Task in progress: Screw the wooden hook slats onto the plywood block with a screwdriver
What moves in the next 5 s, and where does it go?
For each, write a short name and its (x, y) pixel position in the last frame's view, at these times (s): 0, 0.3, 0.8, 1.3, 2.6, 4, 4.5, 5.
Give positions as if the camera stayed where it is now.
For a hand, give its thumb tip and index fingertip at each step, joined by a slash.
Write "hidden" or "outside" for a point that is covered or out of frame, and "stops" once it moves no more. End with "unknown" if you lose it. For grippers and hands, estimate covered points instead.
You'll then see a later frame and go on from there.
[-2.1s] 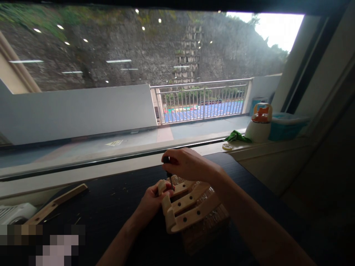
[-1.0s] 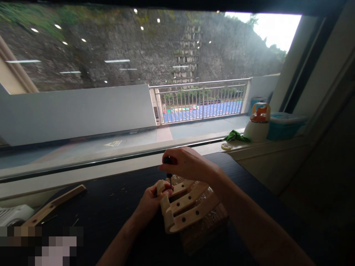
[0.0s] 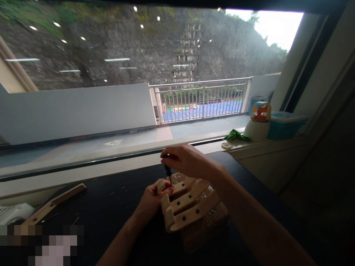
black-handled screwdriver: (168, 171) (169, 170) (169, 170) (167, 171) (167, 171) (169, 163) (179, 171) (187, 169)
plywood block with wooden hook slats: (193, 207) (193, 207) (193, 207) (192, 209) (193, 209) (171, 196) (152, 183) (153, 187)
left hand: (174, 188)/(172, 189) (173, 189)/(172, 189) (174, 189)/(172, 189) (171, 192)/(171, 191) (170, 195)/(170, 189) (153, 184)/(157, 193) (139, 179)/(136, 165) (145, 188)/(147, 180)
right hand: (164, 161)/(162, 161) (163, 161)/(166, 160) (165, 159)/(165, 161) (163, 163)/(163, 165) (164, 163)/(165, 164) (165, 164)/(166, 166) (180, 174)/(171, 163) (189, 173)/(182, 167)

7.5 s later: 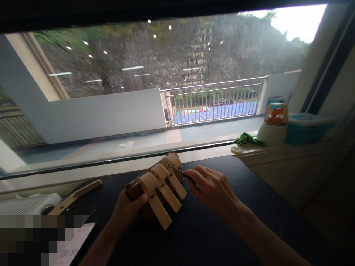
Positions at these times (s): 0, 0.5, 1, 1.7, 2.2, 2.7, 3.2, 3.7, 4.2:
left hand: (151, 192)/(150, 187) (151, 192)/(149, 186) (151, 190)/(149, 185) (150, 191)/(148, 184) (150, 192)/(149, 185) (150, 191)/(148, 184) (145, 189)/(145, 183) stops
right hand: (191, 178)/(186, 176) (194, 179)/(189, 168) (191, 177)/(188, 172) (192, 178)/(188, 174) (194, 178)/(191, 169) (192, 178)/(191, 172) (193, 179)/(186, 171) stops

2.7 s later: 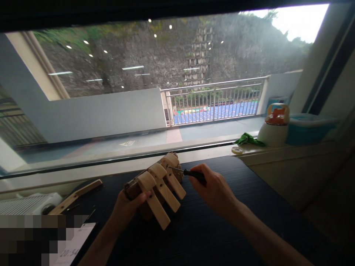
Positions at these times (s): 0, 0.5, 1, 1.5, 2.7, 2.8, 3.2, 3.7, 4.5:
right hand: (192, 178)/(192, 172) (194, 180)/(187, 171) (194, 181)/(188, 172) (194, 181)/(186, 173) (191, 181)/(185, 173) (192, 182)/(185, 173) (191, 181)/(187, 175) stops

